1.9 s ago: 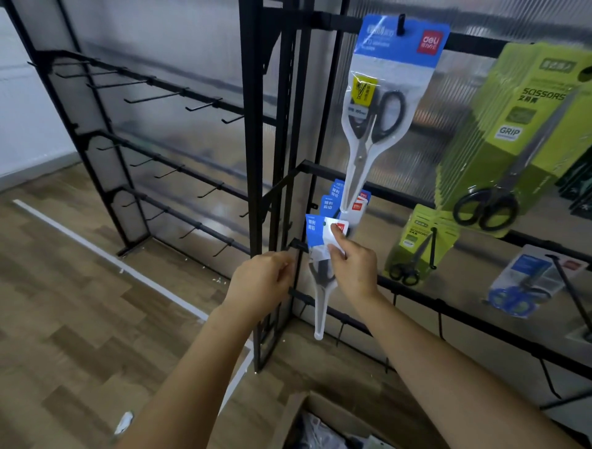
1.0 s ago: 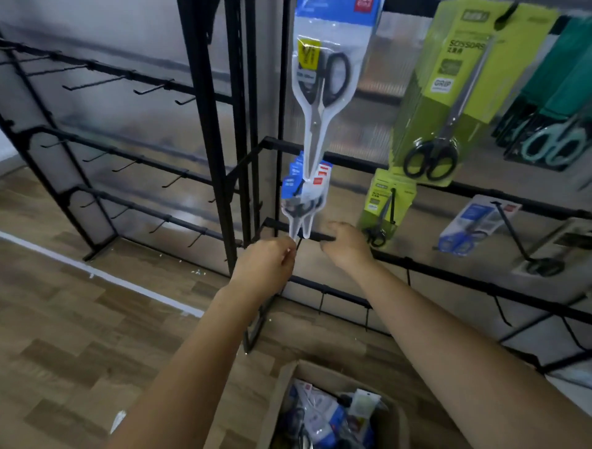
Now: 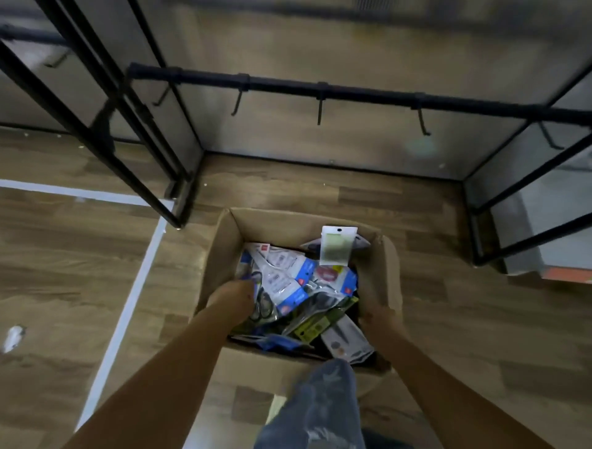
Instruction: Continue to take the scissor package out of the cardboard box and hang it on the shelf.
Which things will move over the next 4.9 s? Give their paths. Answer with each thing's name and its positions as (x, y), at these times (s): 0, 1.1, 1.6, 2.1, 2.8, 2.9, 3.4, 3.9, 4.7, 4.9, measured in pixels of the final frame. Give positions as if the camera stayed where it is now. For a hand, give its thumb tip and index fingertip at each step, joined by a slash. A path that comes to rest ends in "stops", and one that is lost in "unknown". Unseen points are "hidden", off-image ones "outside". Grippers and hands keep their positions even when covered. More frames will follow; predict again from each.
red-handled scissors in blue-topped pouch: (329, 280) (311, 331) (311, 339) (313, 347) (343, 279) (374, 244) hidden hidden hidden hidden
red-handled scissors in blue-topped pouch: (280, 285) (283, 292) (289, 302) (294, 299) (302, 218) (307, 176) hidden hidden hidden hidden
blue-handled scissors on white card: hidden (257, 287) (269, 283) (268, 279) (254, 192) (250, 134) hidden hidden hidden hidden
red-handled scissors in blue-topped pouch: hidden hidden hidden hidden (218, 103) (175, 16) hidden hidden hidden hidden
grey-handled scissors on white card: hidden hidden hidden (250, 268) (215, 167) (194, 106) hidden hidden hidden hidden
left hand: (247, 293)/(247, 292) (260, 300)/(244, 295) (274, 302)/(276, 290) (276, 288)/(276, 275) (282, 217)/(276, 189) (294, 168)/(274, 134) unknown
right hand: (362, 317)/(360, 316) (278, 302)/(294, 275) (279, 302)/(281, 299) (287, 313)/(287, 294) (294, 242)/(287, 203) (295, 205)/(290, 139) unknown

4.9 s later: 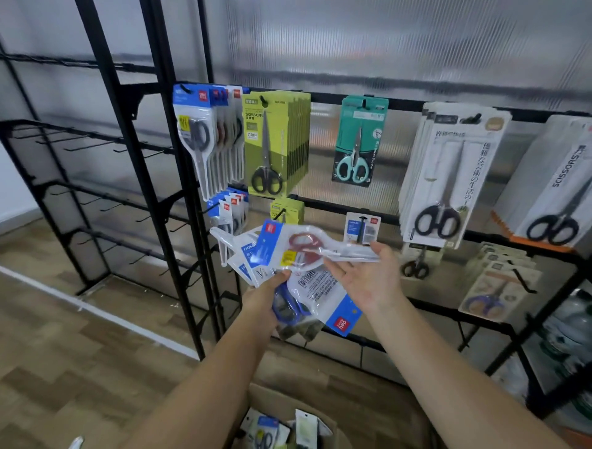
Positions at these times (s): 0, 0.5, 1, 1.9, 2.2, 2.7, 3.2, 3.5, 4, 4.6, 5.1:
red-handled scissors in blue-topped pouch: (310, 248) (286, 271) (264, 282) (184, 239) (176, 240) (177, 243) (188, 233) (181, 215) (181, 215) hidden hidden
red-handled scissors in blue-topped pouch: (320, 292) (303, 301) (284, 313) (173, 277) (165, 280) (164, 279) (158, 279) (160, 271) (195, 239) (208, 248) (206, 249)
blue-handled scissors on white card: (280, 289) (258, 289) (232, 293) (122, 256) (117, 255) (118, 255) (106, 252) (109, 250) (129, 248) (165, 257) (124, 251)
red-handled scissors in blue-topped pouch: (225, 241) (205, 256) (176, 256) (95, 223) (91, 223) (93, 223) (81, 222) (82, 223) (111, 207) (151, 209) (102, 213)
grey-handled scissors on white card: (240, 268) (221, 280) (193, 284) (103, 251) (97, 250) (98, 249) (89, 248) (91, 247) (110, 232) (147, 238) (103, 239)
left hand: (292, 275)/(281, 274) (266, 290)/(261, 289) (235, 299)/(224, 295) (143, 262)/(131, 261) (134, 264)/(125, 264) (133, 263)/(127, 263) (124, 261)/(119, 261) (128, 257)/(123, 258) (140, 251)/(143, 247) (169, 260)/(176, 254) (135, 256)/(133, 251)
right hand: (361, 241)/(342, 241) (333, 265)/(326, 266) (304, 305)/(304, 296) (196, 252)/(201, 243) (188, 254)/(192, 247) (191, 255)/(194, 249) (198, 243)/(207, 245) (147, 276)/(149, 267) (203, 228)/(190, 218) (200, 223)/(200, 212) (200, 224)/(207, 211)

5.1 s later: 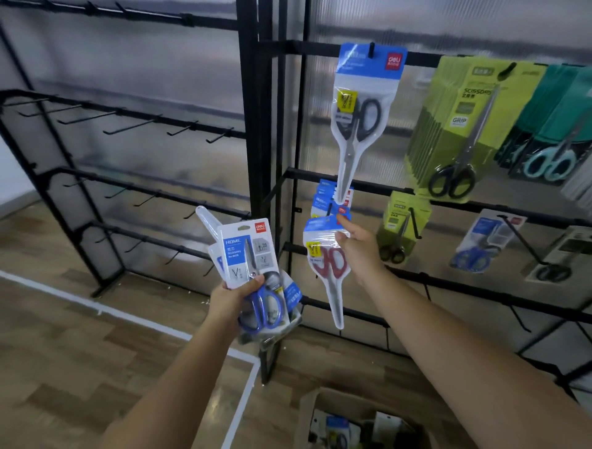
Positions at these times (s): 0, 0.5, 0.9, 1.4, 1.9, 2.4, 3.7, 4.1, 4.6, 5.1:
red-handled scissors in blue-topped pouch: (328, 261) (330, 256) (325, 224) stops
blue-handled scissors on white card: (255, 276) (257, 269) (265, 261) (319, 254) (406, 282) (525, 312) (488, 243) stops
red-handled scissors in blue-topped pouch: (211, 225) (214, 217) (216, 213) (278, 235) (347, 274) (415, 287) (426, 275) (471, 252) (478, 317) (456, 292)
grey-handled scissors on white card: (217, 259) (221, 250) (228, 245) (273, 253) (352, 256) (417, 261) (412, 296) (355, 276) (359, 285) (377, 291)
left hand: (262, 280)/(254, 272) (264, 269)/(256, 264) (273, 261)/(268, 253) (302, 252)/(308, 250) (360, 277)/(361, 272) (424, 284)/(423, 280) (408, 268)/(407, 276) (348, 258)/(350, 258) (350, 266)/(354, 274) (368, 268)/(367, 274)
right hand: (338, 235)/(339, 216) (336, 233)/(338, 215) (282, 265)/(295, 256) (334, 276)/(342, 258) (420, 305)/(424, 289) (550, 333)/(559, 301) (472, 262)/(467, 279) (482, 232)/(478, 249) (473, 296)/(493, 304) (484, 273)/(474, 272)

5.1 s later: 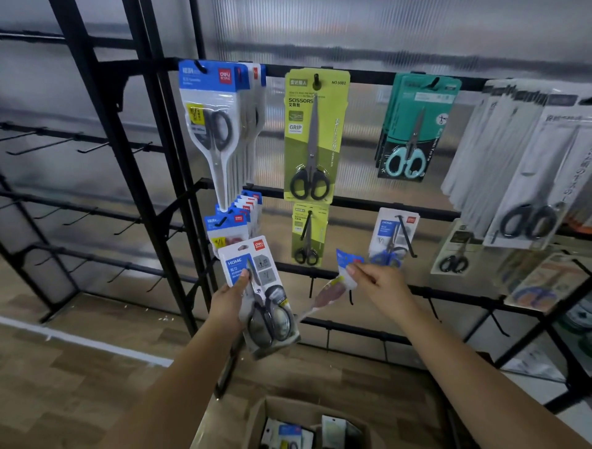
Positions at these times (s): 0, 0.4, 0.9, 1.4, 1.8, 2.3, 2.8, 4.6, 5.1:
red-handled scissors in blue-topped pouch: (333, 289) (341, 277) (234, 265) (222, 258) (218, 245) (226, 240) stops
grey-handled scissors on white card: (260, 293) (249, 294) (175, 297) (162, 283) (163, 276) (255, 292) (410, 304) hidden hidden
left hand: (249, 271)/(253, 277) (242, 281)/(245, 281) (161, 289)/(166, 279) (145, 273)/(151, 268) (148, 265)/(151, 261) (244, 287)/(247, 281) (347, 285)/(346, 288) outside outside
right hand: (348, 269)/(347, 269) (347, 269)/(346, 248) (235, 254)/(236, 234) (230, 240)/(232, 223) (220, 241)/(229, 223) (266, 299)/(270, 254) (428, 311)/(433, 268) outside outside

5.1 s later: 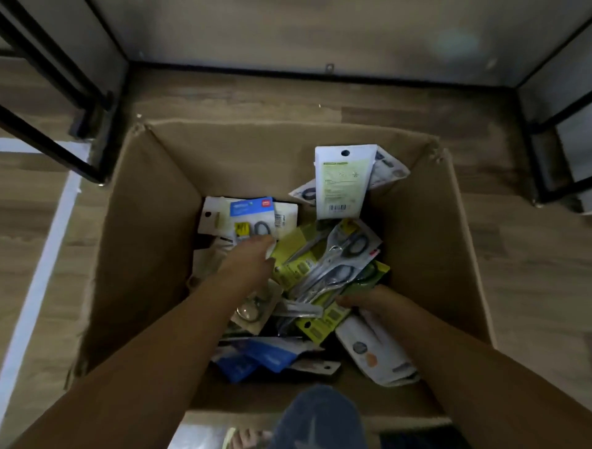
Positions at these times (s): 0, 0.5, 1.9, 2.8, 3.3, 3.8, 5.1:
black-handled scissors in blue-topped pouch: (340, 255) (340, 255) (408, 60) hidden hidden hidden hidden
black scissors on green card: (298, 252) (306, 246) (319, 175) hidden hidden hidden hidden
left hand: (272, 260)/(270, 240) (302, 257)/(289, 218) (335, 160)/(328, 142) unknown
right hand: (337, 301)/(339, 294) (340, 284)/(347, 276) (349, 160)/(346, 133) unknown

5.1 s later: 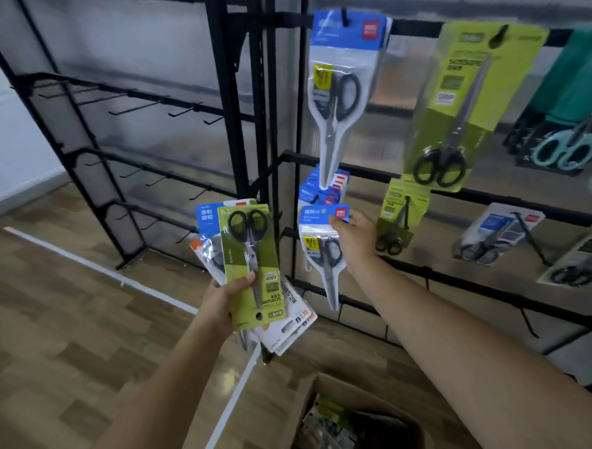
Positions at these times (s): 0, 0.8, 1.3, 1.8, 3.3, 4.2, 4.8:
black-handled scissors in blue-topped pouch: (325, 250) (293, 199) stops
black scissors on green card: (253, 265) (250, 251) (276, 242) (312, 240) (423, 280) (388, 219) (388, 219)
bunch of assorted scissor packages: (222, 259) (228, 246) (239, 245) (249, 258) (290, 262) (305, 271) (321, 275)
left hand: (258, 279)/(253, 272) (251, 267)/(252, 255) (243, 243)/(269, 249) (261, 259)/(270, 256) (304, 265)/(302, 256) (319, 283)/(321, 263) (329, 284)/(331, 267)
right hand: (330, 219)/(332, 216) (331, 216)/(341, 207) (283, 239)/(283, 231) (310, 240)/(309, 237) (416, 317)/(427, 310) (320, 246)/(321, 256) (323, 255)/(337, 256)

